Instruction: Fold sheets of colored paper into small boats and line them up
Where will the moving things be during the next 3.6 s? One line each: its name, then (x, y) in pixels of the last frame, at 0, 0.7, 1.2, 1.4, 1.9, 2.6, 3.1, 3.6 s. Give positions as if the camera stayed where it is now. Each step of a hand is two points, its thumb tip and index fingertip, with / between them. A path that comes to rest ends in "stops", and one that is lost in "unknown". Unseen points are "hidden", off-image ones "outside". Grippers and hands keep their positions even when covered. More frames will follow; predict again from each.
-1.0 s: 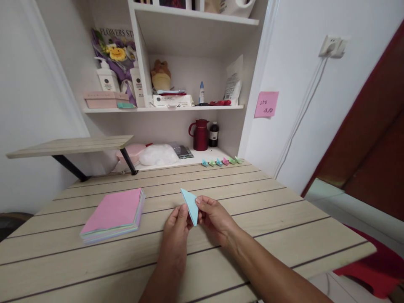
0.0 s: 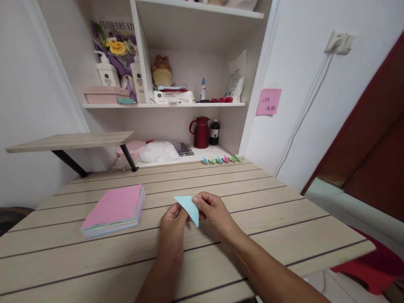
light blue folded paper: (189, 208) (181, 204) (191, 203) (192, 204) (214, 270) (220, 278) (219, 283) (220, 282)
left hand: (192, 204)/(192, 202) (177, 205)/(176, 216) (187, 210)/(188, 209) (188, 212)/(190, 210) (199, 275)/(206, 271) outside/(214, 274) (208, 302)/(213, 275) (206, 280)/(208, 279)
right hand: (192, 198)/(198, 210) (191, 212)/(191, 207) (197, 209)/(194, 206) (199, 207)/(196, 208) (225, 267)/(220, 266) (235, 292)/(223, 268) (233, 292)/(221, 274) (230, 277)/(225, 277)

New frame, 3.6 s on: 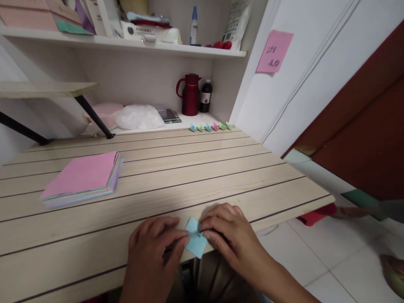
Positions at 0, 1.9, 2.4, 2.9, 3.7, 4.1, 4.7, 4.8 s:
light blue folded paper: (196, 237) (188, 227) (207, 260) (205, 246) (196, 244) (194, 249) (193, 237) (190, 238)
right hand: (205, 233)/(201, 234) (203, 267)/(190, 235) (211, 262)/(212, 265) (213, 257)/(214, 250) (208, 254)/(197, 244) (206, 256)/(194, 249) (203, 238)/(199, 237) (203, 238)/(199, 239)

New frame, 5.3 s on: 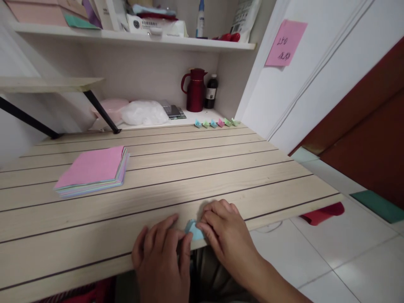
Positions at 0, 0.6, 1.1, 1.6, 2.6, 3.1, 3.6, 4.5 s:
light blue folded paper: (194, 231) (194, 229) (196, 229) (196, 228) (200, 258) (174, 123) (170, 141) (163, 152)
left hand: (188, 237)/(186, 240) (186, 227)/(181, 230) (182, 253)/(196, 229) (181, 264)/(196, 229) (184, 277)/(184, 261) (151, 141)/(165, 147) (159, 144)/(160, 142) (159, 150)/(157, 162)
right hand: (201, 221)/(203, 230) (197, 220)/(204, 224) (199, 220)/(202, 223) (217, 256)/(198, 234) (217, 252)/(209, 258) (172, 130)/(184, 139) (171, 148)/(178, 154) (172, 143)/(172, 141)

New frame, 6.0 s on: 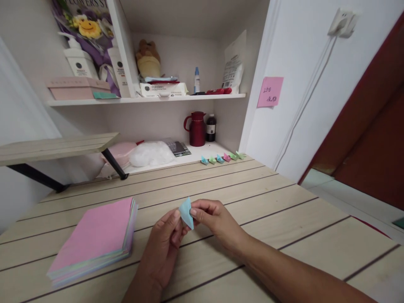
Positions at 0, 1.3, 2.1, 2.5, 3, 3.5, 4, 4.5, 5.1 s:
light blue folded paper: (186, 213) (187, 218) (186, 219) (175, 214) (183, 215) (182, 212) (182, 219) (185, 212) (189, 213)
left hand: (180, 211)/(178, 234) (189, 220)/(191, 237) (182, 211)/(187, 235) (174, 209)/(175, 232) (182, 211)/(182, 234) (185, 212)/(187, 227) (182, 213)/(185, 230) (181, 212)/(182, 214) (185, 216)/(185, 216)
right hand: (188, 212)/(182, 215) (190, 217)/(188, 215) (186, 222)/(178, 213) (187, 211)/(180, 214) (181, 224)/(188, 236) (184, 218)/(187, 231) (182, 226)/(189, 241) (185, 218)/(188, 230) (191, 216)/(187, 206)

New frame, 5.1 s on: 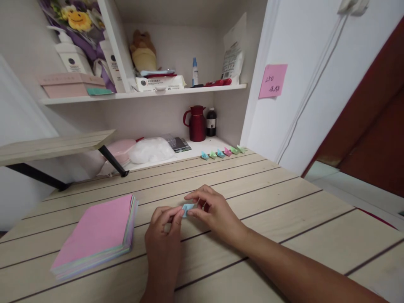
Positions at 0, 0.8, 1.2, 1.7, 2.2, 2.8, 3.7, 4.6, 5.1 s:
light blue folded paper: (187, 209) (190, 199) (187, 206) (182, 211) (184, 208) (189, 206) (187, 212) (190, 217) (191, 215)
left hand: (183, 212)/(184, 211) (182, 208)/(184, 208) (179, 206)/(185, 212) (179, 209)/(183, 213) (183, 209)/(182, 207) (177, 207)/(166, 202) (183, 213)/(184, 215) (188, 215)/(189, 217) (187, 213)/(189, 216)
right hand: (190, 212)/(185, 202) (191, 198)/(193, 203) (193, 202)/(191, 207) (188, 210)/(184, 205) (187, 219)/(186, 192) (186, 214)/(187, 208) (189, 211)/(186, 201) (194, 213)/(190, 215) (195, 211)/(191, 214)

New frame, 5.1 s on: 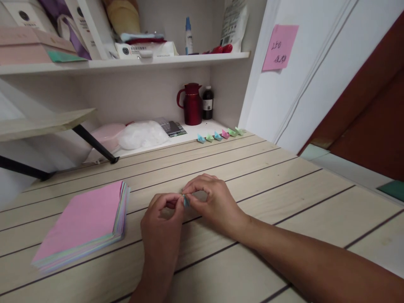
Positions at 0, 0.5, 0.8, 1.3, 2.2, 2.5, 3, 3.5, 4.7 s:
light blue folded paper: (185, 200) (186, 202) (187, 203) (185, 202) (172, 193) (171, 194) (180, 197) (183, 199) (185, 197)
left hand: (181, 198)/(183, 201) (182, 198)/(182, 199) (182, 199)/(183, 202) (179, 197)/(180, 202) (174, 200)/(172, 201) (154, 194)/(150, 191) (173, 205)/(169, 198) (176, 198)/(179, 199) (176, 198)/(175, 199)
right hand: (190, 195)/(185, 199) (190, 195)/(184, 198) (189, 197)/(184, 199) (185, 196)/(183, 196) (188, 192)/(193, 192) (189, 188)/(189, 183) (185, 204)/(179, 184) (183, 203)/(179, 190) (191, 189)/(195, 191)

